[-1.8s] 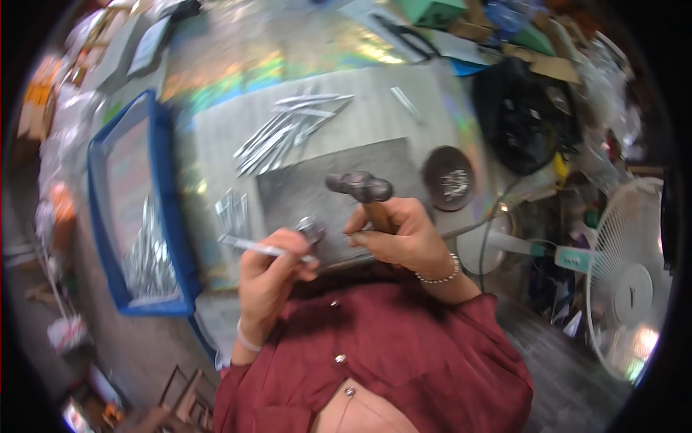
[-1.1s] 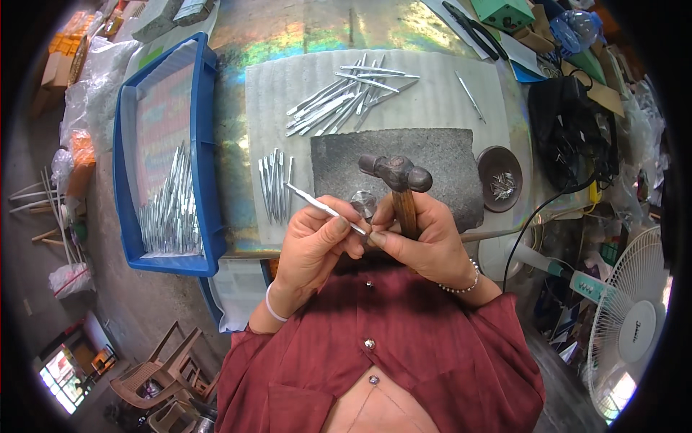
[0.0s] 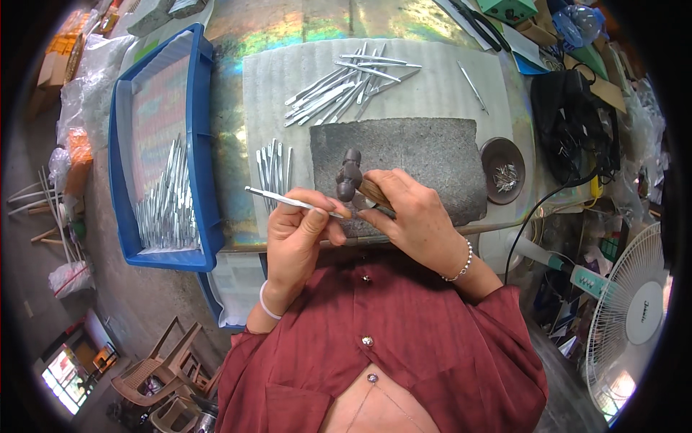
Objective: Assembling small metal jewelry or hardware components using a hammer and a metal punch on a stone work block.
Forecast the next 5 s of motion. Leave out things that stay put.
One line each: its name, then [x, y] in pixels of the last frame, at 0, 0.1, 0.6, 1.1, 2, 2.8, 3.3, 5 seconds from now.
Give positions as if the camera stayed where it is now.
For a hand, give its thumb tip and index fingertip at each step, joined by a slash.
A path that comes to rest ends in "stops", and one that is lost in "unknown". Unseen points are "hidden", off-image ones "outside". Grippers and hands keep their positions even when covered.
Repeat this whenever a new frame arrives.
ball-peen hammer with wooden handle: [362, 184] [370, 185] [405, 172] [404, 174] [405, 176] [408, 175] [360, 273] [415, 270]
slim silver metal rod: [294, 202] [298, 201] [318, 202] [317, 200] [316, 192] [347, 226] [368, 222] [378, 214]
left hand: [316, 208]/[322, 204] [331, 208]/[335, 203] [348, 202]/[354, 200] [346, 202]/[353, 197] [347, 198]/[352, 193] [355, 206]/[363, 199] [384, 237]/[376, 204] [360, 212]/[371, 207]
right hand: [370, 215]/[371, 178] [377, 209]/[379, 175] [408, 202]/[405, 173] [407, 203]/[404, 172] [407, 207]/[403, 173] [407, 211]/[403, 173] [373, 258]/[369, 241] [469, 311]/[470, 283]

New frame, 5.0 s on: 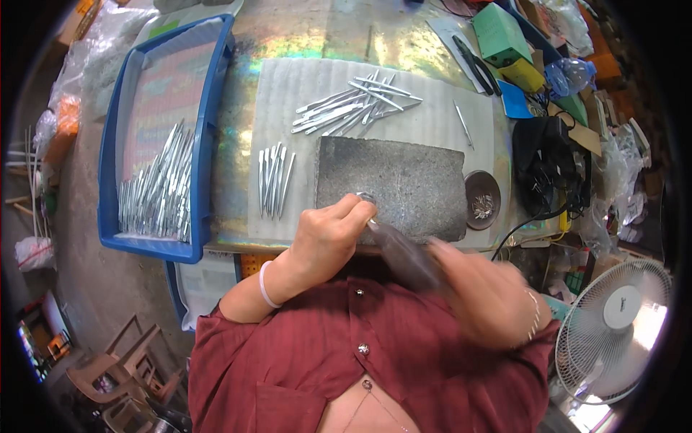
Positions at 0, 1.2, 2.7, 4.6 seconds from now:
ball-peen hammer with wooden handle: [416, 263] [398, 185] stops
slim silver metal rod: [371, 223] [294, 180] [373, 222] [383, 256]
slim silver metal rod with pointed tip: [464, 124] [464, 124] [464, 124] [388, 261]
left hand: [354, 221]/[366, 216] [317, 189]/[331, 193] [366, 234]/[369, 223] [396, 232]/[383, 242]
right hand: [458, 304]/[463, 275] [417, 212]/[416, 179] [383, 228]/[387, 212] [402, 201]/[404, 215]

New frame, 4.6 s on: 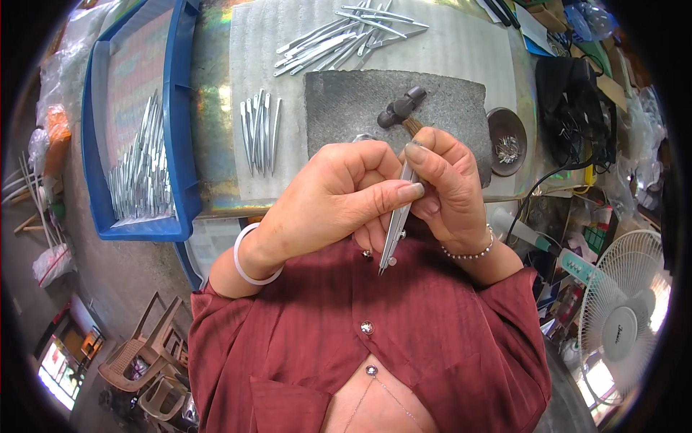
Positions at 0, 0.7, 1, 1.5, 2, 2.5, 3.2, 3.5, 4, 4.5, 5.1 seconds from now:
slim silver metal rod: [396, 216] [390, 208] [390, 211] [413, 223] [436, 221] [431, 213] [308, 146] [374, 152] [370, 210] [367, 215] [359, 218]
slim silver metal rod with pointed tip: [403, 218] [398, 207] [400, 212] [426, 221] [441, 220] [430, 213] [470, 61] [484, 60] stops
left hand: [413, 186]/[396, 198] [403, 168]/[392, 183] [404, 181]/[389, 193] [436, 205]/[415, 206] [464, 199]/[443, 205] [455, 198]/[434, 197] [287, 134]/[287, 124] [336, 142]/[341, 140] [371, 220]/[361, 214] [370, 214]/[366, 213] [360, 217]/[361, 215]
right hand: [419, 145]/[422, 163] [407, 137]/[411, 157] [409, 142]/[410, 158] [447, 162]/[440, 169] [470, 161]/[461, 169] [464, 153]/[455, 163] [457, 66]/[458, 44] [400, 172]/[389, 147] [372, 189]/[365, 183] [365, 181]/[367, 182] [351, 183]/[360, 188]

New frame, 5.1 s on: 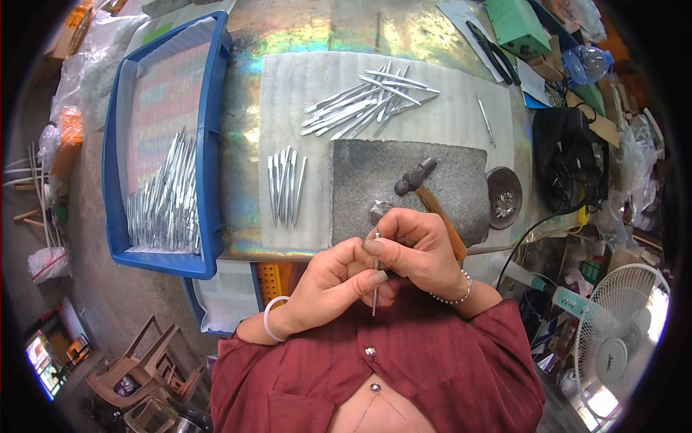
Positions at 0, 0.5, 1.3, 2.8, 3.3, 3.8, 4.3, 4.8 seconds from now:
ball-peen hammer with wooden handle: [427, 198] [427, 198] [427, 198] [428, 190] [428, 191] [551, 186] [509, 180] [513, 179]
slim silver metal rod: [376, 273] [369, 274] [271, 245] hidden hidden hidden hidden hidden
slim silver metal rod: [396, 78] [396, 78] [396, 78] [396, 78] [388, 66] [373, 187] [355, 231] [357, 232]
left hand: [378, 272]/[378, 270] [372, 269]/[372, 268] [261, 230]/[273, 225] [356, 74]/[367, 65] [359, 66]/[357, 60] [325, 188]/[329, 180] [324, 237]/[332, 235] [344, 236]/[352, 227]
right hand: [372, 244]/[378, 248] [363, 243]/[370, 245] [362, 272]/[353, 241] [435, 224]/[437, 192] [435, 218]/[440, 199] [534, 196]/[535, 187] [501, 195]/[507, 197] [506, 195]/[511, 196]

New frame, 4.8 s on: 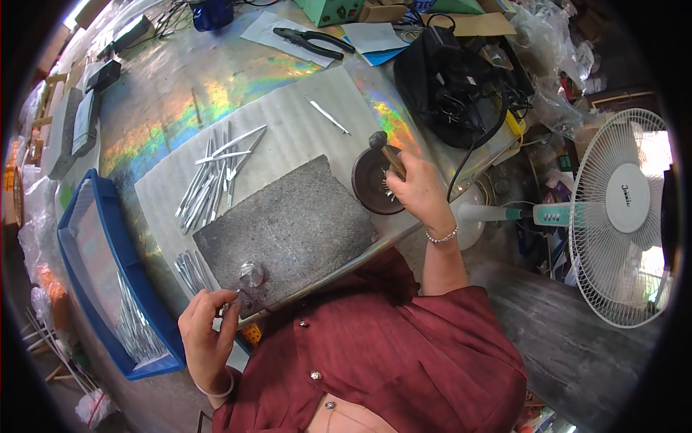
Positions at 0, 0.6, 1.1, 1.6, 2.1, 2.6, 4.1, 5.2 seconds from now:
ball-peen hammer with wooden handle: [388, 153] [399, 144] [303, 215] [256, 264] [270, 251] [268, 260] [244, 265] [278, 239]
slim silver metal rod: [231, 302] [208, 323] [205, 308] [214, 301] [224, 287] [226, 290] [201, 305] [226, 291]
tiny metal pin: hidden hidden [284, 262] [250, 303] [259, 292] [256, 291] hidden hidden
left hand: [233, 305]/[229, 298] [230, 302]/[229, 294] [228, 311]/[232, 302] [225, 306]/[230, 296] [232, 292]/[239, 283] [227, 293]/[240, 288] [206, 306]/[210, 298] [249, 282]/[247, 279]
right hand: [393, 171]/[402, 168] [392, 162]/[391, 153] [292, 251]/[291, 244] [255, 300]/[260, 293] [265, 287]/[265, 287] [259, 292]/[262, 285] [271, 280]/[253, 251] [290, 263]/[283, 236]

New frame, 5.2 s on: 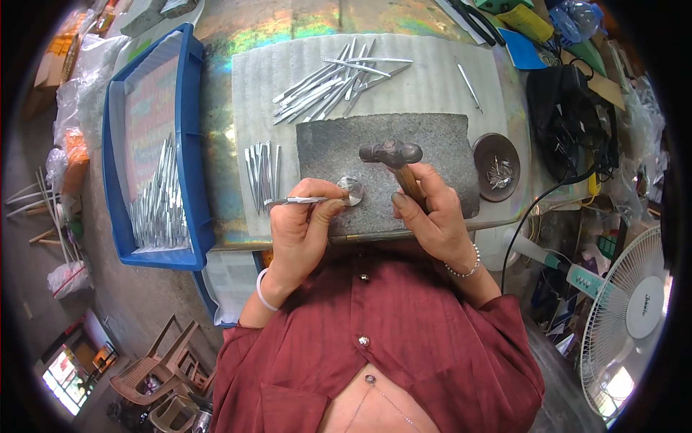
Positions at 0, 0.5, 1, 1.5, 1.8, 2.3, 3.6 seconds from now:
ball-peen hammer with wooden handle: [400, 169] [398, 170] [353, 266] [424, 224] [415, 244] [403, 253] [400, 155]
slim silver metal rod: [306, 200] [327, 216] [359, 218] [365, 214] [364, 213] [363, 212] [266, 183]
left hand: [338, 201]/[339, 196] [341, 205]/[347, 196] [360, 220]/[358, 201] [346, 209]/[354, 200] [347, 208]/[355, 200] [346, 207]/[355, 202] [282, 188]/[303, 191]
right hand: [395, 200]/[399, 169] [390, 203]/[393, 169] [358, 259]/[348, 241] [438, 259]/[428, 216] [436, 269]/[417, 229] [431, 273]/[418, 239] [424, 187]/[416, 150]

